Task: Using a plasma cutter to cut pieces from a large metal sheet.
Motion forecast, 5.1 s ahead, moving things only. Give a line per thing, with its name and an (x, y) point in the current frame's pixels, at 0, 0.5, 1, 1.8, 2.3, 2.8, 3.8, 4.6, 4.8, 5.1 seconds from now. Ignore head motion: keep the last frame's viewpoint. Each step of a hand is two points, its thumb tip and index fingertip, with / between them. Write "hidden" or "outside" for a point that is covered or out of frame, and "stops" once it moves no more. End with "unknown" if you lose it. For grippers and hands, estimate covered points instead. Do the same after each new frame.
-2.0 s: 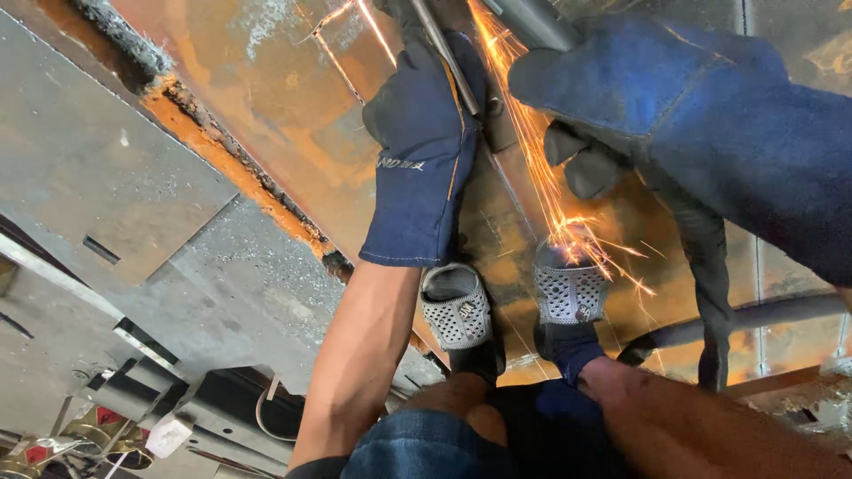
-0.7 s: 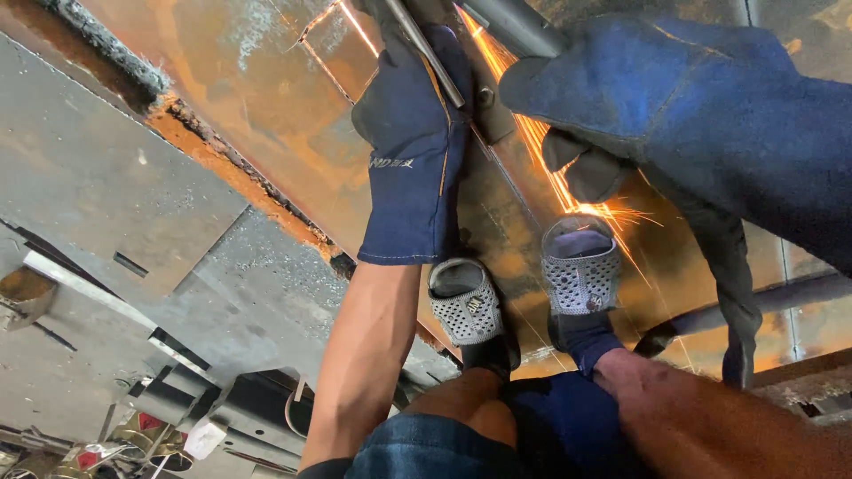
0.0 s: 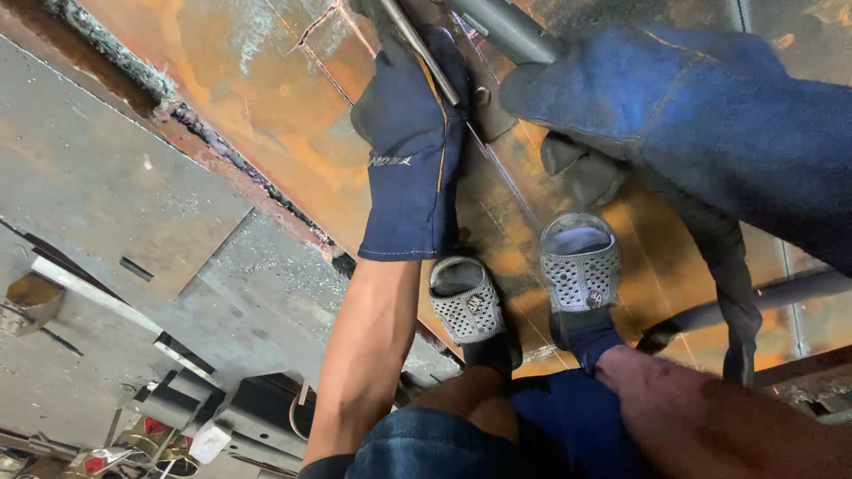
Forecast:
black plasma cutter torch: (506, 27) (509, 31) (511, 33) (522, 43) (524, 48) (526, 48) (522, 44) (523, 49) (534, 26) (513, 23)
left hand: (447, 43)/(402, 38) (451, 47)/(396, 30) (443, 37)/(409, 39) (447, 37)/(398, 37) (445, 30)/(401, 31) (443, 36)/(391, 26) (444, 26)/(399, 27) (435, 21)/(401, 29) (435, 26)/(396, 28) (438, 40)/(402, 39)
right hand: (593, 134)/(593, 143) (644, 132)/(638, 132) (675, 137)/(658, 131) (549, 130)/(562, 143) (535, 120)/(587, 165) (686, 105)/(698, 135) (724, 198)/(717, 185) (676, 166)/(662, 143) (644, 109)/(627, 87) (620, 103)/(600, 79)

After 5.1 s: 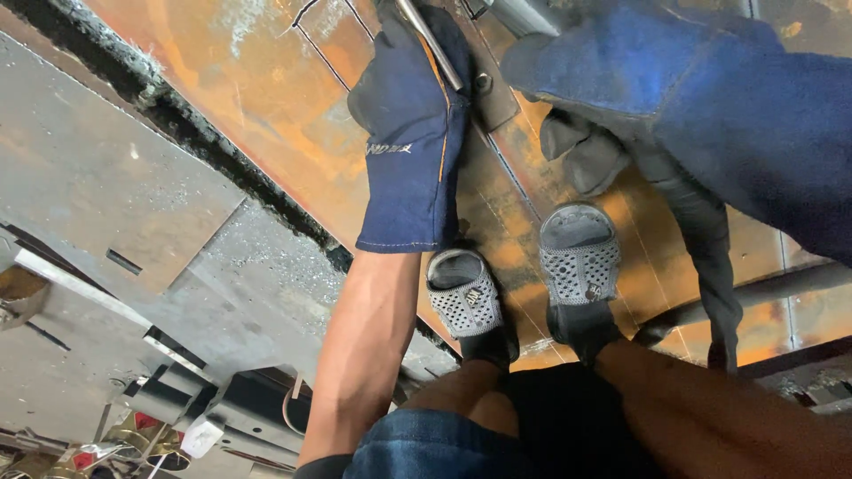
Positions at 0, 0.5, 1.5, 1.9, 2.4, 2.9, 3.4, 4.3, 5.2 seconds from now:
black plasma cutter torch: (522, 13) (534, 15) (541, 30) (543, 36) (539, 42) (649, 32) (823, 26) outside outside
metal straightedge guide with handle: (442, 33) (450, 30) (452, 31) (451, 30) (445, 32) (436, 20) outside (523, 90) outside
left hand: (448, 26)/(412, 25) (458, 20)/(423, 21) (461, 8)/(414, 17) (463, 8)/(422, 18) (446, 10)/(415, 12) (440, 7)/(413, 19) (482, 13)/outside (514, 118)/(468, 51) (466, 14)/outside
right hand: (628, 97)/(608, 73) (601, 102)/(577, 74) (527, 88)/(583, 122) (560, 92)/(602, 116) (613, 165)/(572, 132) (616, 151)/(633, 131) (758, 133)/(748, 121) (843, 9)/(806, 16) outside

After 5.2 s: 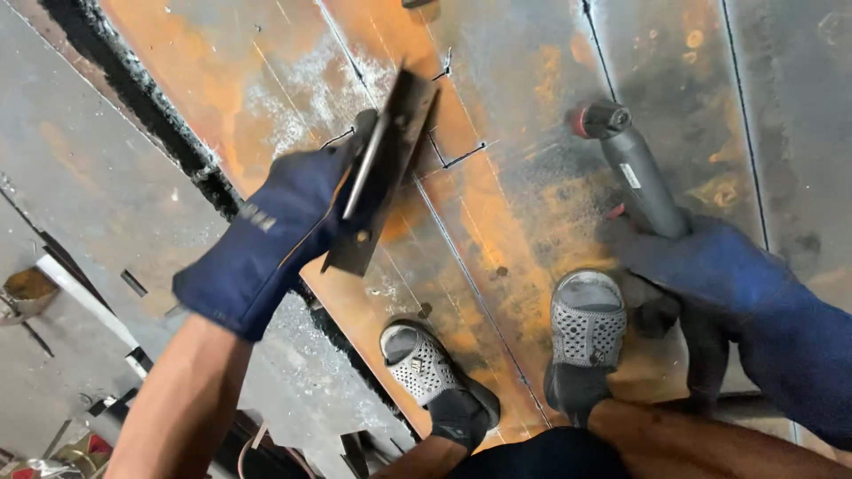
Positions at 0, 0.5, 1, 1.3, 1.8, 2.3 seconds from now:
black plasma cutter torch: (638, 174) (640, 144) (620, 175) (655, 160) (615, 146) (595, 150)
metal straightedge guide with handle: (383, 170) (437, 82) (415, 207) (496, 207) (493, 165) (449, 164)
left hand: (377, 206)/(374, 146) (411, 98)/(418, 57) (423, 216)/(402, 177) (497, 206)/(466, 173) (498, 160)/(473, 156) (460, 176)/(444, 169)
right hand: (611, 239)/(625, 230) (623, 232)/(626, 223) (610, 230)/(616, 223) (621, 241)/(626, 231) (668, 218)/(669, 216) (567, 230)/(576, 237)

